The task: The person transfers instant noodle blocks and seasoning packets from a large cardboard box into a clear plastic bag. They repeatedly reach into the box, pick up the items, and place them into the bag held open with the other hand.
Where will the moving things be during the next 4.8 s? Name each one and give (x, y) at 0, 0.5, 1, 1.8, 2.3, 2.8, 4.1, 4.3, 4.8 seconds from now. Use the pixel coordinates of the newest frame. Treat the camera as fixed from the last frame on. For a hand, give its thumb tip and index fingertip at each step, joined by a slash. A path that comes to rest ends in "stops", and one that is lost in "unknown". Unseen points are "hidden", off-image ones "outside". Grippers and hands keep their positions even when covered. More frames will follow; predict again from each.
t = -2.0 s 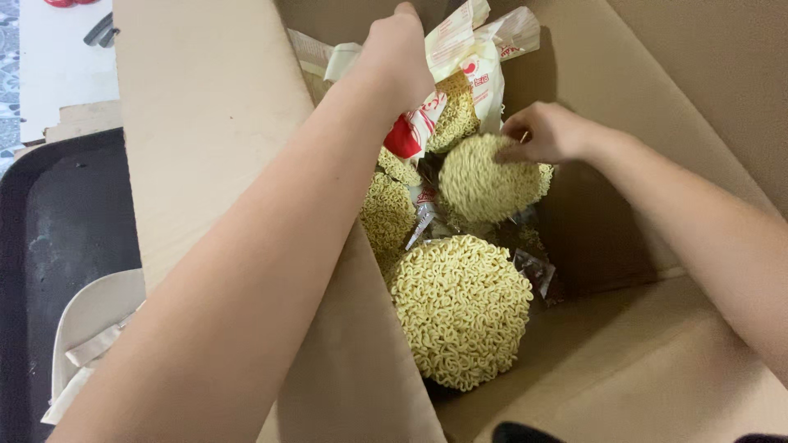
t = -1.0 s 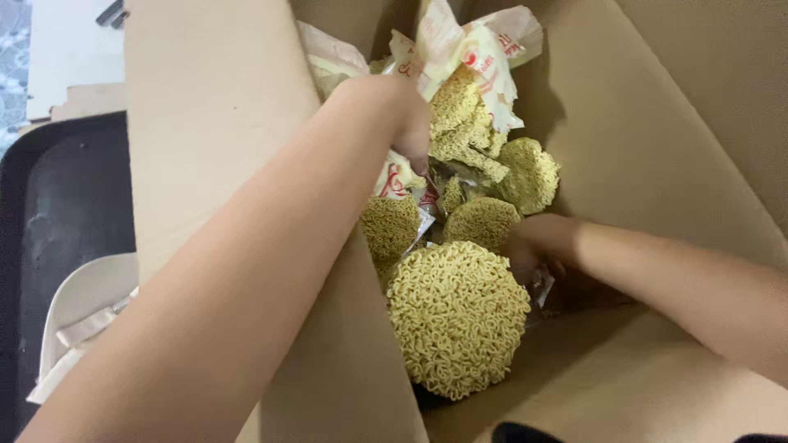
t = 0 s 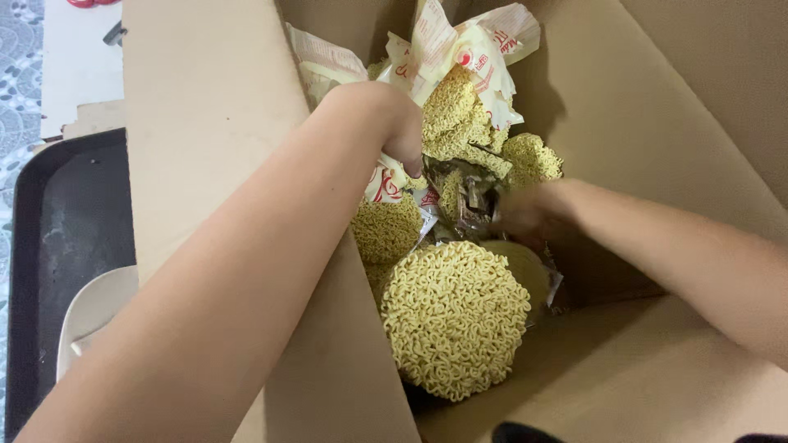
round noodle block: (517, 271) (530, 282) stops
bunch of yellow and red noodle wrappers: (387, 182) (397, 168) (399, 152) (401, 168) (412, 160) (446, 119) (419, 150) (417, 160) (415, 152)
torn translucent noodle wrapper: hidden hidden hidden hidden hidden hidden (534, 153) (522, 155) (510, 109)
left hand: (409, 174)/(390, 155) (414, 167)/(394, 129) (390, 117)/(399, 106) (384, 125)/(445, 74) (431, 138)/(467, 30) (467, 69)/(453, 58) (460, 108)/(438, 41) (458, 127)/(455, 114) (443, 103)/(437, 90)
right hand: (502, 238)/(503, 236) (489, 270)/(470, 261) (497, 272)/(486, 262) (484, 226)/(481, 239) (565, 21)/(509, 71) (522, 32)/(504, 50) (534, 133)/(526, 91) (516, 127)/(508, 94) (534, 78)/(546, 63)

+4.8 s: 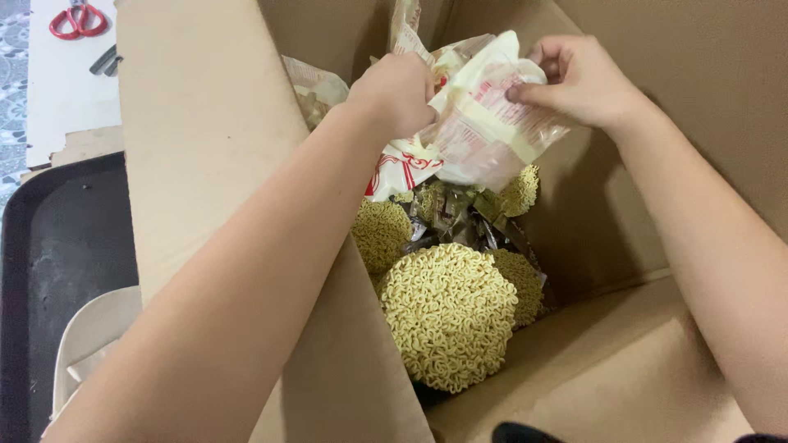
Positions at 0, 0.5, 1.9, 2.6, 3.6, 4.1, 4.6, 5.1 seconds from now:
bunch of yellow and red noodle wrappers: (404, 166) (448, 142) outside outside outside outside hidden hidden
torn translucent noodle wrapper: (490, 123) (490, 148) hidden hidden hidden hidden hidden hidden
left hand: (427, 120)/(421, 108) (464, 83)/(453, 73) unknown
right hand: (510, 94)/(519, 81) (496, 62)/(493, 52) outside outside outside outside unknown

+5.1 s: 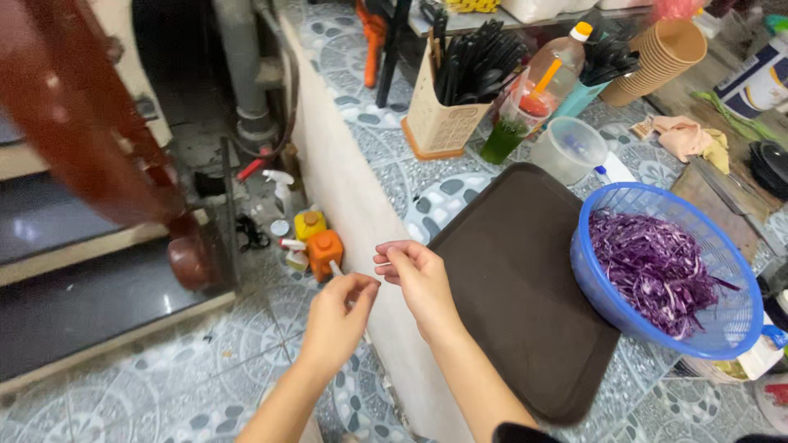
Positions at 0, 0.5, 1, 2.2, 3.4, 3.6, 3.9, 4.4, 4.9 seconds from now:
left hand: (372, 290)/(372, 287) (398, 128)/(388, 138) (471, 91)/(467, 88) (512, 266)/(499, 266) outside outside outside outside/(775, 204) (716, 73)/(707, 61)
right hand: (392, 250)/(380, 251) (406, 111)/(395, 115) (504, 90)/(482, 96) (527, 276)/(527, 275) outside outside outside outside/(768, 204) (706, 77)/(698, 79)

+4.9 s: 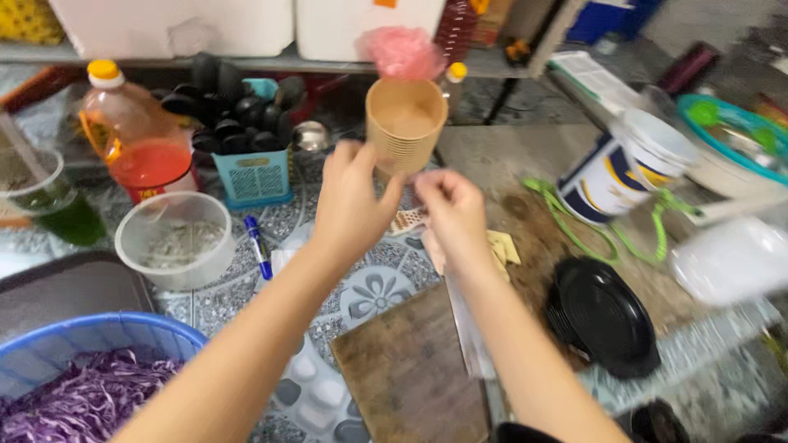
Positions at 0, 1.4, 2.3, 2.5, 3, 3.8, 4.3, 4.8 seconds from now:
clear plastic bag: hidden outside outside outside (237, 128) outside outside hidden
left hand: (397, 179)/(383, 160) (331, 26)/outside outside outside (193, 151)/(201, 170) outside outside unknown
right hand: (420, 182)/(415, 182) outside outside outside (349, 112)/(337, 102) outside outside unknown

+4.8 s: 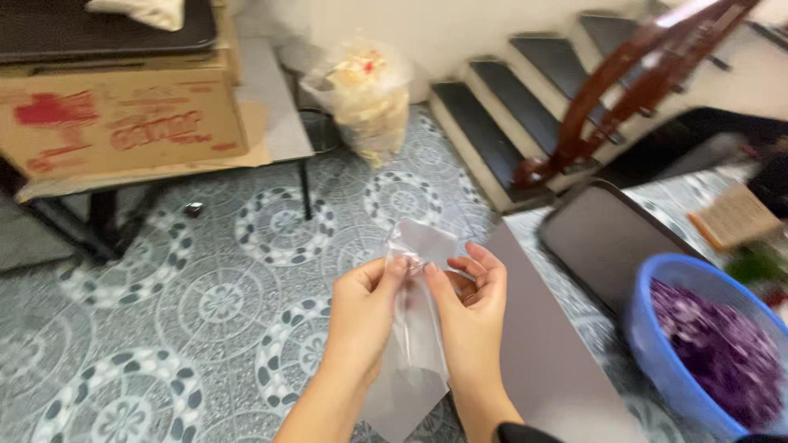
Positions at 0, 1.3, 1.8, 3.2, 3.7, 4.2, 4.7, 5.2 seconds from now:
clear plastic bag: (412, 314) (283, 21) outside outside outside outside outside outside
left hand: (402, 262)/(417, 275) (230, 6)/(229, 8) outside outside outside outside outside outside
right hand: (435, 270)/(463, 247) (344, 15)/(333, 13) outside outside outside outside (97, 22)/(101, 27) (117, 19)/(117, 23)

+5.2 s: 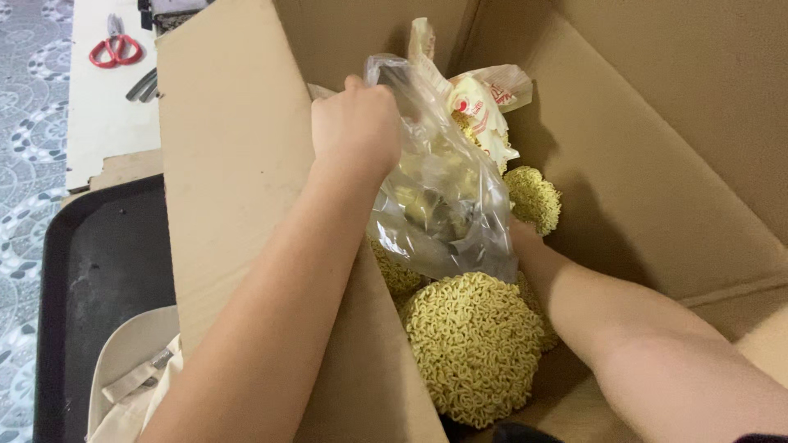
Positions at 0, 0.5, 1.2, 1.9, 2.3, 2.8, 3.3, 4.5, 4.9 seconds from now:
clear plastic bag: (441, 185) (474, 149) (468, 134) (449, 170) (440, 149) (425, 170) (403, 208) stops
bunch of silver seasoning packets: hidden (568, 182) (711, 9) (457, 166) (452, 197) (441, 224) (404, 242) stops
small bunch of silver seasoning packets: hidden hidden hidden hidden hidden hidden hidden (518, 236) (475, 226)
left hand: (375, 126)/(376, 118) (379, 104)/(381, 95) (392, 147)/(393, 127) (412, 129)/(419, 40) (375, 67)/outside (363, 67)/outside (381, 85)/outside (381, 86)/outside (383, 87)/outside
right hand: (470, 245)/(472, 243) (569, 180)/(574, 170) (673, 28)/outside (469, 191)/(453, 136) (516, 118)/(518, 100) (495, 259)/(498, 262) (486, 264)/(489, 264) (517, 237)/(508, 224) (486, 234)/(485, 188)

